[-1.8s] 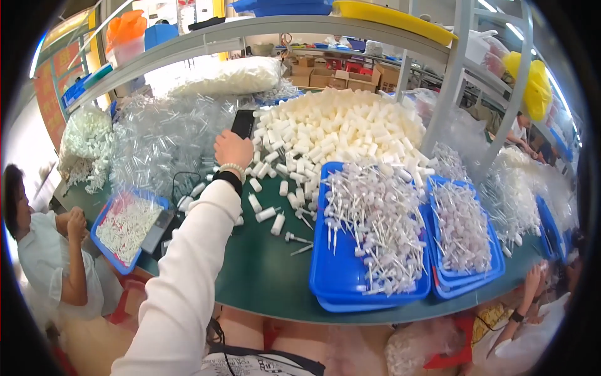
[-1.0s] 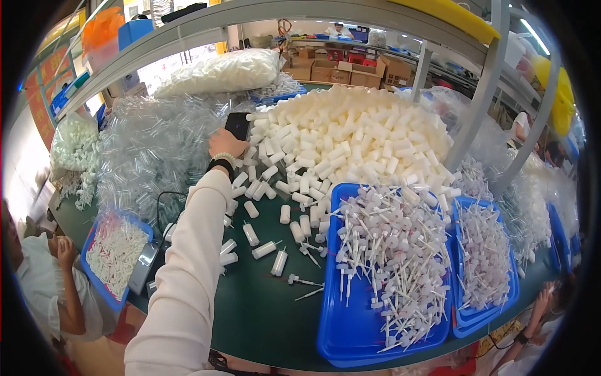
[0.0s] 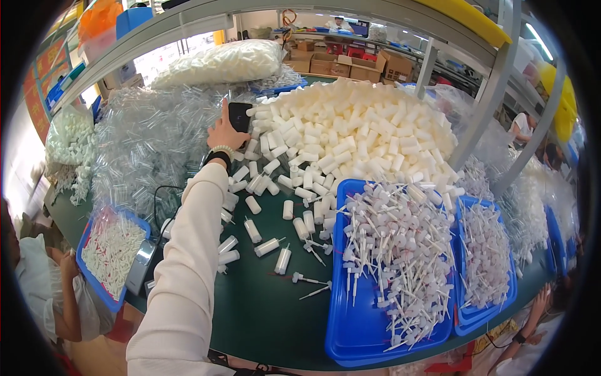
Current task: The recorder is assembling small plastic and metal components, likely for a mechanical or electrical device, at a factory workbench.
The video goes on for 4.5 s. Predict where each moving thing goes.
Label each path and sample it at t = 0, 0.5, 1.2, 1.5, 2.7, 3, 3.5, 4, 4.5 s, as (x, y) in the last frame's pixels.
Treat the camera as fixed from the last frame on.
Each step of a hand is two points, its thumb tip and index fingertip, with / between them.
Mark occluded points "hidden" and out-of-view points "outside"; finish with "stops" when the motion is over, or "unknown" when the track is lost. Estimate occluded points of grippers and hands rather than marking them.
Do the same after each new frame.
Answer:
black smartphone: (239, 118) (246, 118) (249, 126) (247, 127) (238, 132) stops
white capped plastic cylinder: (300, 228) (300, 228) hidden hidden hidden hidden (318, 221) (321, 273) (304, 321)
clear plastic bag of white parts: hidden hidden (354, 373) (354, 365) (347, 364) (351, 364) (353, 366) (348, 372) (351, 367)
left hand: (246, 138)/(224, 99) (252, 138)/(232, 99) (260, 139)/(241, 131) (255, 131)/(246, 115) (296, 185)/(280, 187) (311, 184)/(293, 189) (329, 211)/(330, 216) (327, 274)/(338, 272) (296, 326)/(318, 318)

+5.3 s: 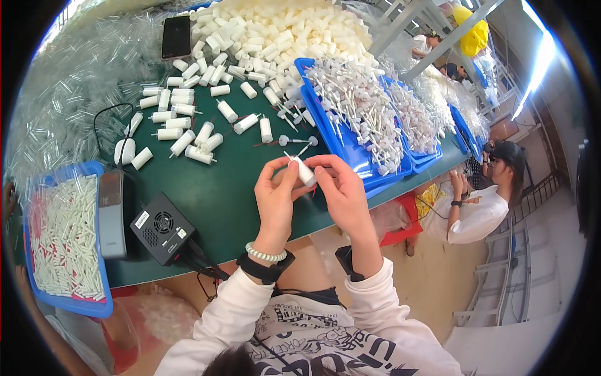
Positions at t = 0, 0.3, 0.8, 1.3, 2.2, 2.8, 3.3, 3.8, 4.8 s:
white capped plastic cylinder: (302, 172) (316, 173) (360, 199) (376, 213) (357, 243) (350, 246) (350, 248) (346, 251) (342, 257)
left hand: (293, 162)/(296, 159) (299, 162)/(304, 164) (351, 197)/(344, 186) (364, 221)/(360, 214) (352, 250)/(353, 241) (343, 249)/(345, 244) (344, 252)/(346, 245) (342, 257)/(340, 250) (348, 258)/(345, 247)
right hand: (322, 170)/(315, 163) (332, 191)/(330, 171) (369, 200)/(367, 185) (388, 212)/(375, 196) (367, 237)/(359, 233) (357, 244)/(352, 240) (360, 246)/(354, 241) (355, 249)/(350, 244) (349, 251)/(344, 250)

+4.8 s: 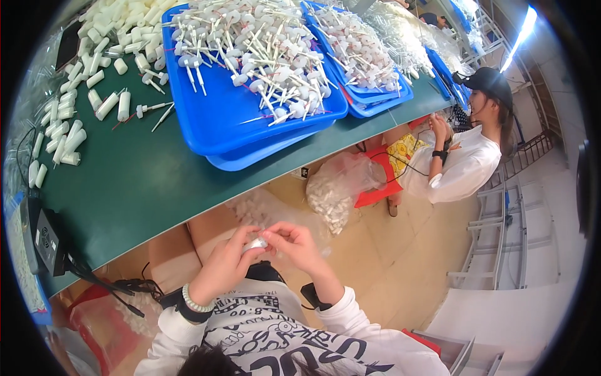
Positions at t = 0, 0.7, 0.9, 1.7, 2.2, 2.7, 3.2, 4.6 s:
white capped plastic cylinder: (255, 245) (269, 249) (270, 266) hidden hidden hidden hidden hidden
clear plastic bag of white parts: (272, 214) (272, 214) (272, 214) (277, 226) (271, 220) (276, 222) (280, 224) hidden
left hand: (260, 247)/(258, 232) (267, 236)/(276, 248) (268, 256)/(269, 266) (293, 278)/(290, 272) (287, 254)/(282, 244) (278, 245)/(273, 242) (276, 242)/(273, 240) (245, 268)/(243, 252)
right hand: (268, 236)/(262, 233) (281, 236)/(268, 231) (278, 252)/(267, 253) (311, 231)/(311, 232) (264, 244)/(263, 239) (257, 243)/(257, 239) (382, 259)/(382, 251) (137, 72)/(117, 62)

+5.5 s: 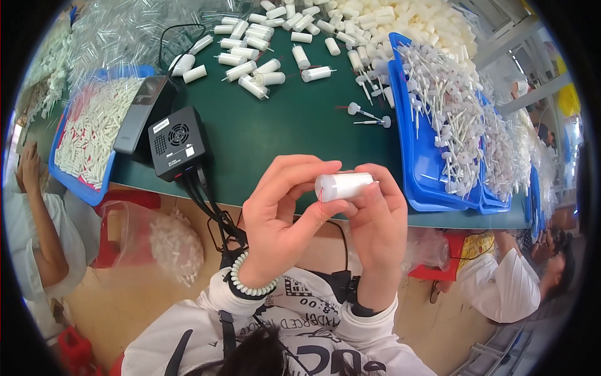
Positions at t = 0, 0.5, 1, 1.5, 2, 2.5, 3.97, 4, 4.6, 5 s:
white capped plastic cylinder: (344, 186) (359, 215) (387, 256) hidden hidden hidden hidden hidden hidden hidden
white capped plastic cylinder: (316, 73) (316, 73) (316, 73) (316, 73) (316, 73) (329, 81) (397, 233) (396, 231) (402, 254) (384, 283)
clear plastic bag of white parts: hidden (367, 261) (367, 261) (357, 246) (363, 254) (356, 235) (385, 269) (385, 269) (385, 269) (367, 251)
left hand: (335, 202)/(329, 162) (357, 227)/(351, 193) (376, 265)/(373, 239) (363, 285)/(360, 276) (365, 267)/(355, 265) (371, 258)/(373, 255) (384, 234)/(385, 186) (382, 233)/(382, 185) (394, 258)/(402, 242) (371, 275)/(372, 266)
right hand: (365, 186)/(359, 167) (377, 232)/(372, 225) (389, 270)/(388, 269) (361, 269)/(365, 268) (384, 248)/(380, 241) (329, 82)/(343, 77) (403, 249)/(410, 226) (406, 250)/(413, 229) (410, 264)/(411, 259) (391, 287)/(390, 288)

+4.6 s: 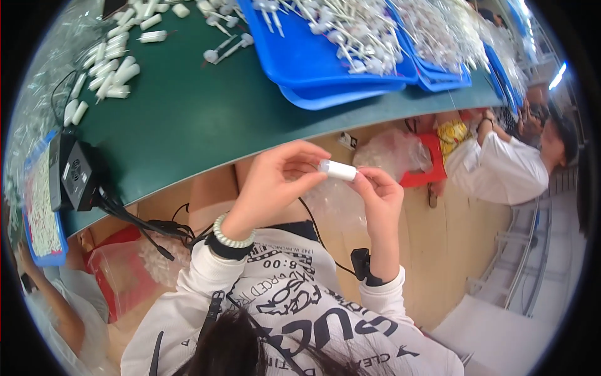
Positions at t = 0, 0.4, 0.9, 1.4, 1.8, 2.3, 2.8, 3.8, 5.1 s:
white capped plastic cylinder: (338, 170) (359, 208) hidden hidden hidden hidden hidden hidden hidden
white capped plastic cylinder: (126, 74) (126, 74) (126, 74) (126, 74) (126, 74) (126, 74) (126, 74) hidden (349, 147)
clear plastic bag of white parts: (336, 202) (318, 182) (319, 181) (320, 183) (325, 189) stops
left hand: (325, 179)/(328, 158) (339, 206)/(337, 196) (333, 203)/(334, 198) (329, 197)/(335, 181) (349, 243)/(354, 226) unknown
right hand: (360, 179)/(359, 172) (369, 210)/(370, 211) (327, 204)/(327, 197) (328, 201)/(322, 194) unknown

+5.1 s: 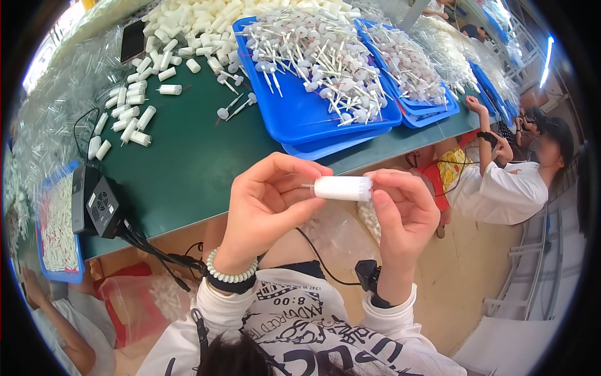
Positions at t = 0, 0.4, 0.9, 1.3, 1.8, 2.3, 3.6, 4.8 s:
white capped plastic cylinder: (342, 188) (342, 193) (363, 235) hidden hidden hidden hidden hidden
white capped plastic cylinder: (170, 89) (170, 89) (170, 89) (170, 89) (170, 89) (170, 89) (313, 215) hidden
clear plastic bag of white parts: (340, 240) (340, 240) (329, 219) (325, 218) (328, 225) hidden (322, 250) (327, 225)
left hand: (318, 200)/(316, 162) (327, 213)/(331, 192) (349, 246)/(342, 238) (331, 239)/(333, 235) (322, 241)/(327, 220) (340, 235)/(327, 210) (298, 226)/(292, 202) (327, 234)/(332, 216)
right hand: (375, 197)/(383, 174) (351, 201)/(349, 168) (357, 240)/(360, 233) (323, 237)/(325, 235) (327, 243)/(333, 239) (208, 204)/(200, 191) (329, 228)/(326, 194) (334, 236)/(335, 227)

